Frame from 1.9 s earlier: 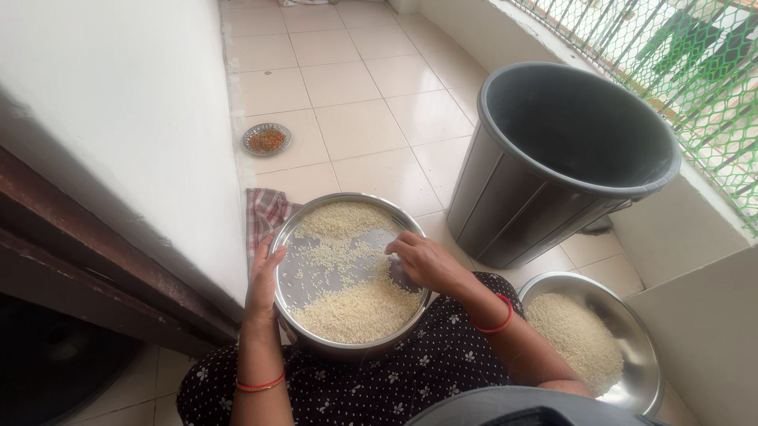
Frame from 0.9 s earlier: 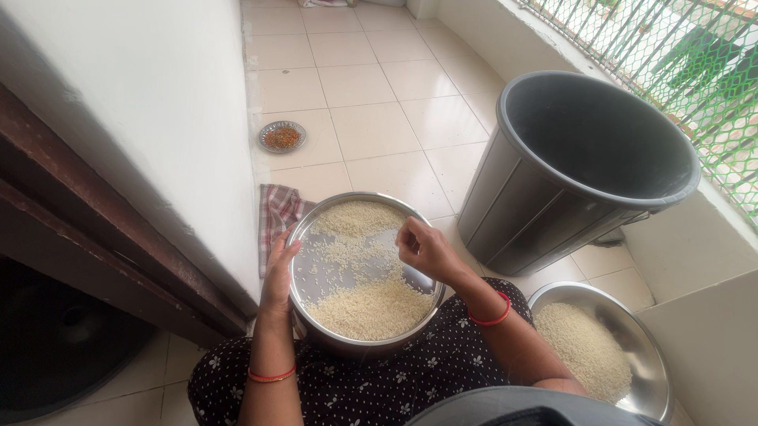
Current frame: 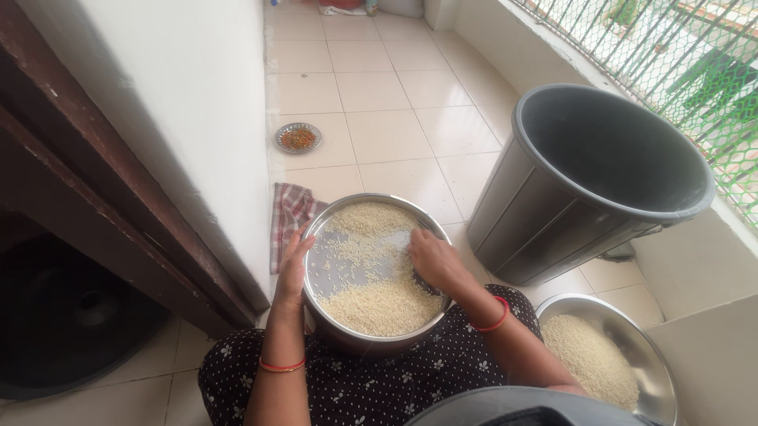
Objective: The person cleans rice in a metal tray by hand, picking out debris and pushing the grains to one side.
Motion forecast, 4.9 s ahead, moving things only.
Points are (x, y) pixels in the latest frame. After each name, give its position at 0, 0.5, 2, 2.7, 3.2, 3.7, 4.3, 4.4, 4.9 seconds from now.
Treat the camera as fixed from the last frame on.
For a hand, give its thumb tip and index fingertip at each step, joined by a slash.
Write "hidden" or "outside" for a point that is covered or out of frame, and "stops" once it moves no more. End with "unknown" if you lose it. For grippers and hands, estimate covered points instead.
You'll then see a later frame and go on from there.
left hand: (311, 236)/(313, 220) (311, 235)/(312, 219) (314, 238)/(314, 222) (293, 234)/(316, 224) (296, 235)/(313, 224) (296, 234)/(314, 223) (315, 240)/(316, 223) stops
right hand: (407, 244)/(413, 247) (400, 256)/(393, 252) (360, 277)/(343, 276) (336, 249)/(324, 240) (361, 238)/(347, 222) (337, 312)/(326, 305) (350, 247)/(334, 249) (351, 249)/(337, 250) (341, 297)/(329, 288)

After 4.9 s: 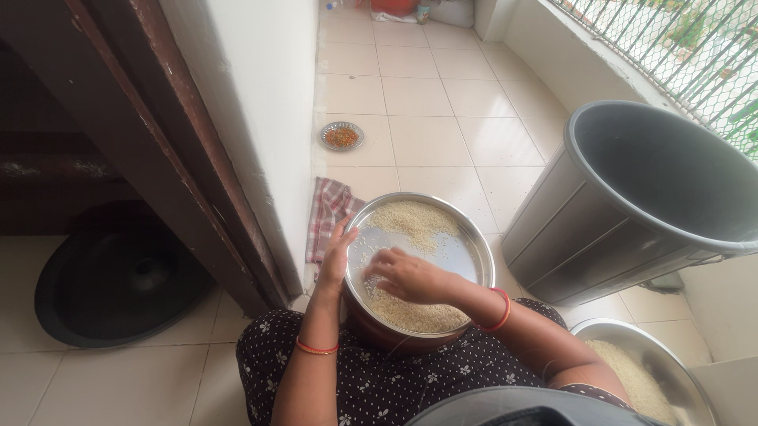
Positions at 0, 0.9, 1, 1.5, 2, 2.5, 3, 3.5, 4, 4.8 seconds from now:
right hand: (376, 287)/(365, 277) (370, 258)/(371, 254) (363, 269)/(368, 262) (376, 255)/(382, 255) (362, 272)/(370, 266) (438, 211)/(422, 193) (401, 309)/(399, 306) (409, 236)/(395, 230) (406, 245)/(400, 246) (412, 253)/(400, 257)

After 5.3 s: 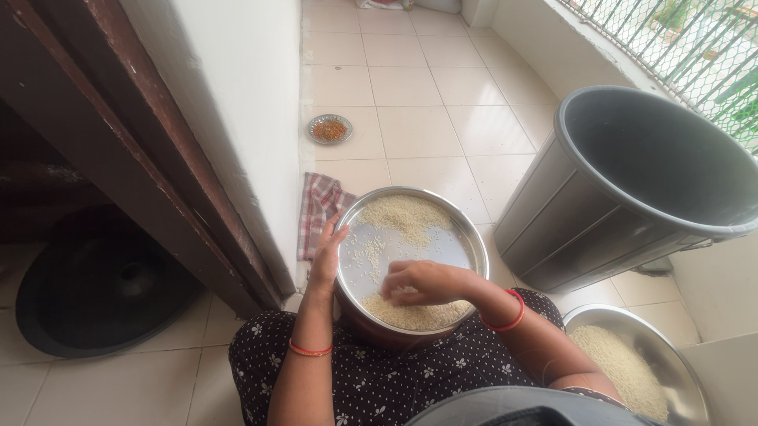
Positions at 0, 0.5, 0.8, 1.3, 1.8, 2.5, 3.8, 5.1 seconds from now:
right hand: (393, 304)/(390, 300) (399, 232)/(389, 230) (405, 231)/(396, 231) (417, 245)/(418, 251) (408, 285)/(405, 287) (413, 238)/(406, 236) (410, 253)/(395, 248) (399, 262)/(373, 260)

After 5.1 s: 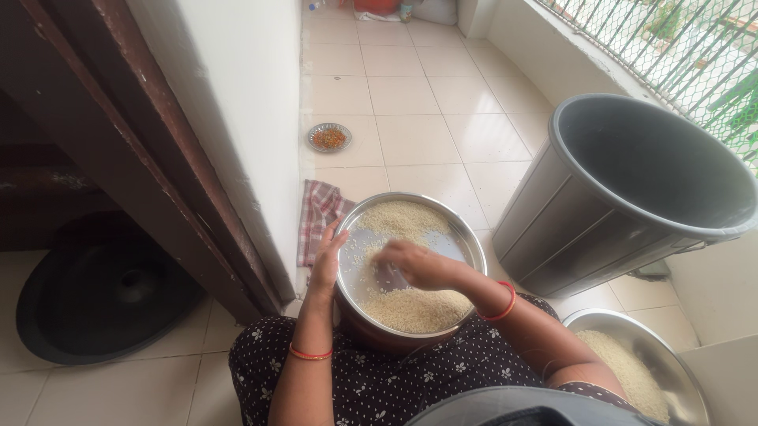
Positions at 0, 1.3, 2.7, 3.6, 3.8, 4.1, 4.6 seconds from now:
left hand: (344, 231)/(344, 216) (340, 232)/(344, 218) (339, 255)/(335, 226) (458, 249)/(456, 236) (445, 243)/(444, 238) (413, 230)/(412, 226) (423, 256)/(413, 262)
right hand: (398, 266)/(373, 263) (354, 250)/(349, 233) (473, 253)/(469, 232) (477, 257)/(473, 232) stops

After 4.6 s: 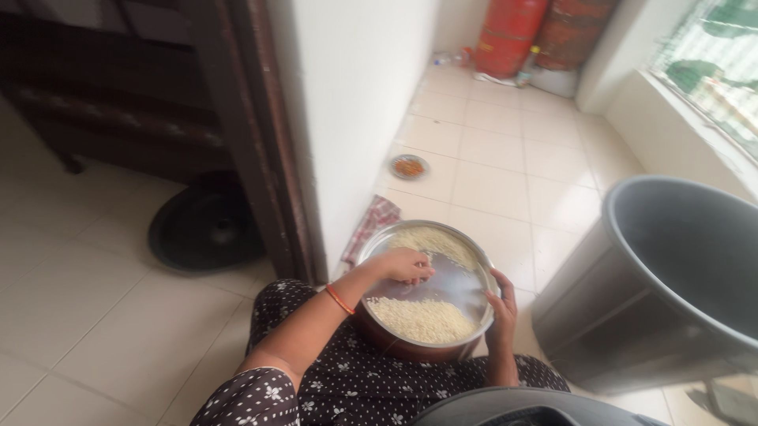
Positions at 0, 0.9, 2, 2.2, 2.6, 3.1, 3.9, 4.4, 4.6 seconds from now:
left hand: (431, 272)/(422, 276) (439, 267)/(434, 265) (417, 246)/(413, 259) (429, 241)/(429, 248) (444, 250)/(445, 249) (461, 288)/(457, 287) (459, 212)/(487, 198) (462, 302)/(458, 298) (455, 318)/(452, 314)

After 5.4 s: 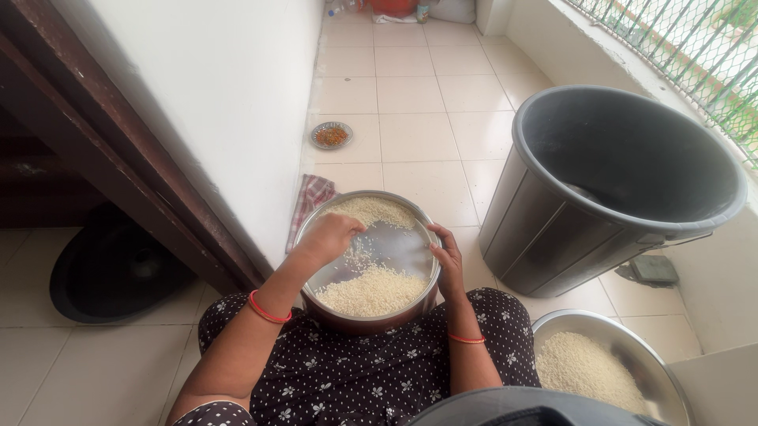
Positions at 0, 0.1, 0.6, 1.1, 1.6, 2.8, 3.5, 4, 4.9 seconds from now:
left hand: (359, 232)/(364, 230) (354, 234)/(362, 231) (350, 244)/(356, 239) (359, 253)/(356, 251) (362, 255)/(356, 254) (373, 250)/(369, 247) (367, 246)/(360, 243) (367, 248)/(362, 242) (301, 195)/(288, 182)

